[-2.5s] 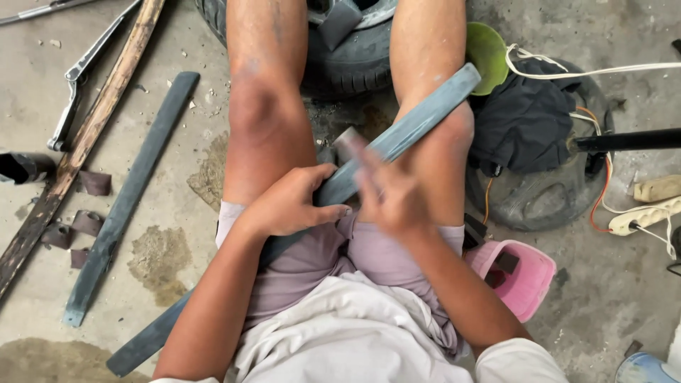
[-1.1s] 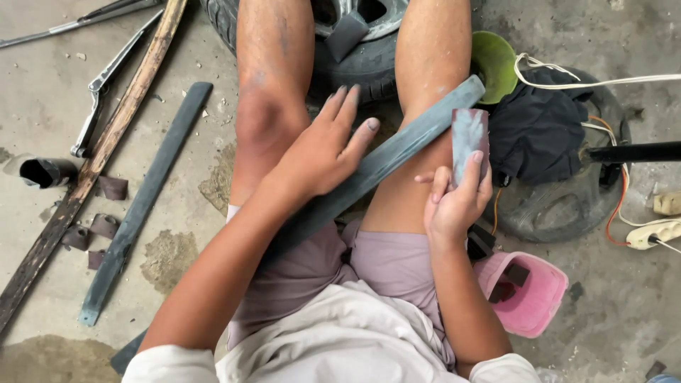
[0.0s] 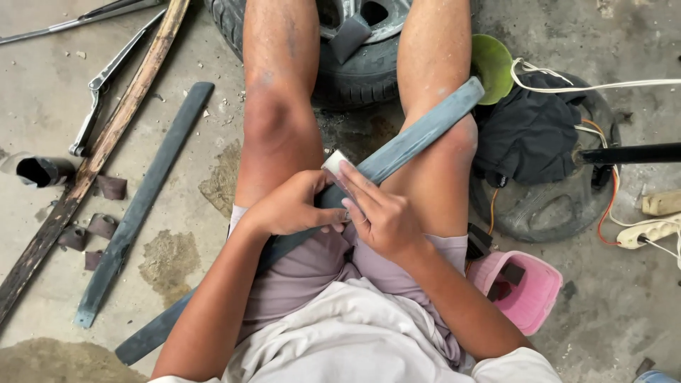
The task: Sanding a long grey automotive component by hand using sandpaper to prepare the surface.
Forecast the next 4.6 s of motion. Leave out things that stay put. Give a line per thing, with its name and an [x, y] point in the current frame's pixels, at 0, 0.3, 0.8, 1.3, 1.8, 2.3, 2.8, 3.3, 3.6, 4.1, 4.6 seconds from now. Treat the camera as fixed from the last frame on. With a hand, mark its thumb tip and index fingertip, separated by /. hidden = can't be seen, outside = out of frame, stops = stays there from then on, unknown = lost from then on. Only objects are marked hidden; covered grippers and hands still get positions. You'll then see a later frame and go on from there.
long grey trim strip: [330, 199] [333, 196] [337, 198] [335, 196] [328, 199] [341, 195] [337, 207] [341, 205] [331, 216] [324, 215] [337, 194]
folded sandpaper piece: [343, 176] [350, 168] [404, 133] [390, 133] [337, 176] [475, 123] [480, 140] [479, 141] [459, 132] [363, 161] [384, 140]
left hand: [345, 218]/[347, 199] [341, 217]/[343, 203] [345, 216]/[351, 200] [341, 214]/[349, 195] [339, 216]/[342, 200] [353, 212]/[349, 175] [385, 145]/[372, 103] [389, 136]/[380, 100] [365, 184]/[374, 178] [356, 203]/[357, 198] [355, 206]/[360, 199]
right hand: [342, 197]/[337, 176] [344, 190]/[342, 172] [406, 151]/[407, 132] [402, 152]/[400, 133] [341, 201]/[340, 181] [482, 142]/[469, 130] [505, 143]/[479, 160] [505, 143]/[480, 158] [451, 151]/[450, 133] [369, 191]/[361, 167] [386, 169]/[384, 137]

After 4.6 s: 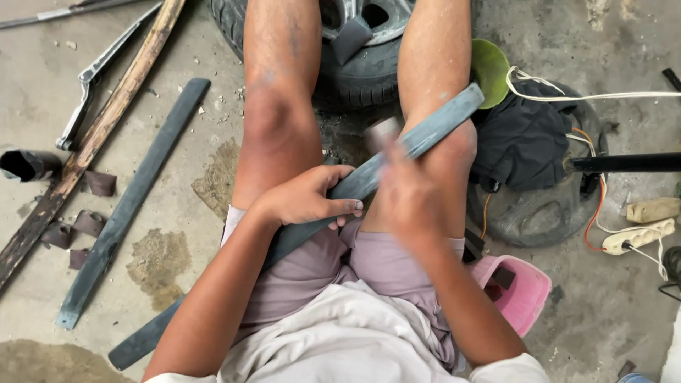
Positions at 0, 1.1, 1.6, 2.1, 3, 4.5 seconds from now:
long grey trim strip: [339, 195] [344, 190] [340, 190] [341, 196] [343, 194] [353, 199]
folded sandpaper piece: [387, 141] [426, 127] [364, 161] [360, 169] [429, 130] [508, 138]
left hand: [358, 207]/[362, 200] [356, 204]/[361, 196] [354, 203]/[355, 199] [356, 213]/[355, 208] [360, 206]/[358, 188] [409, 105]/[399, 90]
right hand: [389, 171]/[388, 138] [413, 141]/[421, 112] [369, 189]/[365, 163] [360, 200]/[356, 178] [426, 146]/[422, 131] [523, 154]/[506, 161]

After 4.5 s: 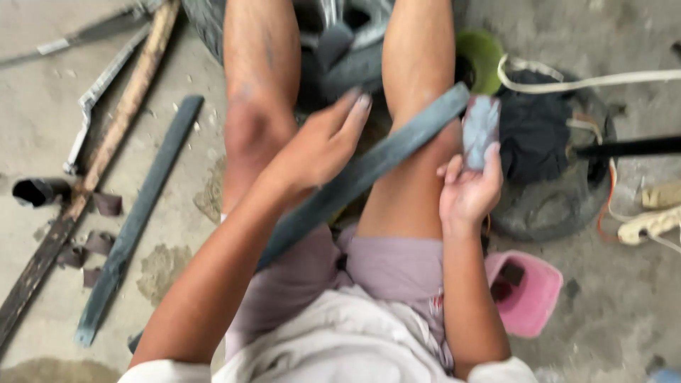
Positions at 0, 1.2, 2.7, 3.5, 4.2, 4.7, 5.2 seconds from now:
long grey trim strip: [323, 204] [310, 216] [308, 203] [310, 202] [307, 204] [310, 199] [312, 207]
folded sandpaper piece: [481, 131] [465, 130] [323, 186] [345, 157] [357, 155] [325, 179] [349, 159]
left hand: [366, 107]/[362, 93] [348, 174]/[365, 170] [315, 216]/[328, 193] [323, 217]/[339, 192] [322, 217]/[335, 200] [323, 216]/[314, 205] [328, 220]/[328, 207]
right hand: [498, 146]/[482, 155] [479, 148]/[471, 130] [319, 208]/[318, 187] [340, 183]/[343, 165] [362, 176]/[360, 158] [326, 203]/[326, 188] [348, 186]/[347, 171]

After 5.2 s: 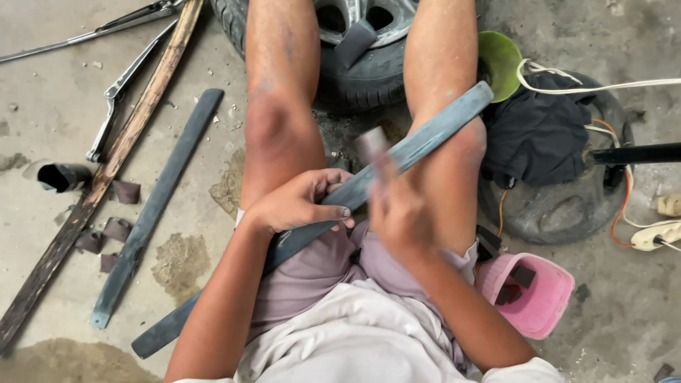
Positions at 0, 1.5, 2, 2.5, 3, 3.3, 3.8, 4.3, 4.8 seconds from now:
folded sandpaper piece: [377, 153] [353, 166] [337, 175] [360, 151] [403, 134] [390, 131] [411, 134] [399, 135] [351, 167]
left hand: [353, 215]/[353, 201] [346, 214]/[345, 201] [334, 214]/[330, 203] [346, 215]/[350, 199] [342, 215]/[347, 197] [343, 214]/[352, 194] [344, 221]/[355, 195] [339, 222]/[350, 197] [337, 219]/[343, 197]
right hand: [374, 181]/[373, 165] [362, 198]/[362, 178] [340, 206]/[335, 181] [367, 182]/[356, 158] [399, 156]/[400, 131] [391, 159]/[389, 138] [414, 152]/[402, 149] [388, 168]/[386, 150] [361, 197]/[357, 175]

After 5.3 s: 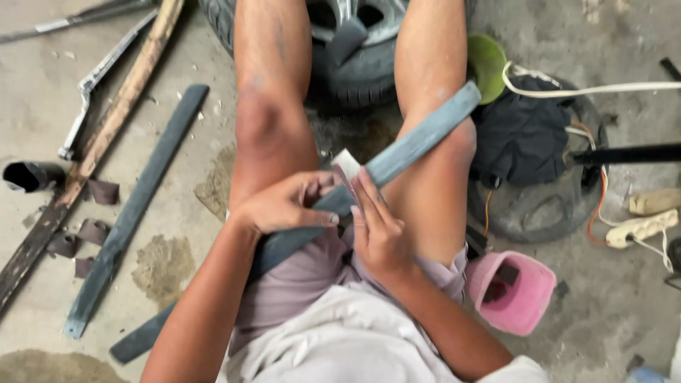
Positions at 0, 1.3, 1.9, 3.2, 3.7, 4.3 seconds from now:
long grey trim strip: [330, 203] [327, 210] [327, 217] [329, 207] stops
folded sandpaper piece: [351, 174] [350, 160] [333, 191] [415, 131] [372, 152] [391, 134]
right hand: [353, 205]/[351, 182] [356, 192]/[353, 164] [355, 203]/[349, 181] [412, 151]/[416, 128] [393, 182]/[383, 155] [396, 157]/[397, 138]

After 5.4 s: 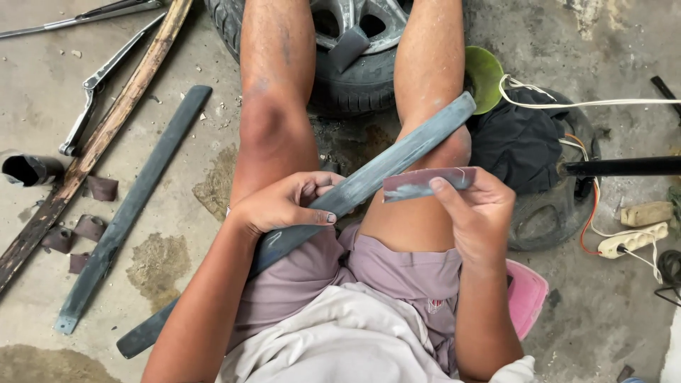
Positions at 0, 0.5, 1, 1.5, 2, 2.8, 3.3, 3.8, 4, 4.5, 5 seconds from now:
long grey trim strip: [328, 204] [328, 200] [313, 200] [314, 198] [318, 199] [318, 196] [325, 197] stops
folded sandpaper piece: [428, 183] [432, 173] [394, 174] [387, 192] [397, 176] [359, 198] [352, 200] [370, 185] [408, 158] [395, 148] [391, 159]
right hand: [429, 182]/[439, 180] [412, 162]/[434, 152] [392, 204]/[367, 168] [369, 213]/[366, 166] [386, 184]/[388, 151] [346, 208]/[349, 224] [339, 211]/[336, 210] [359, 195]/[359, 188] [393, 166]/[395, 177] [391, 152]/[391, 132] [389, 169]/[389, 143]

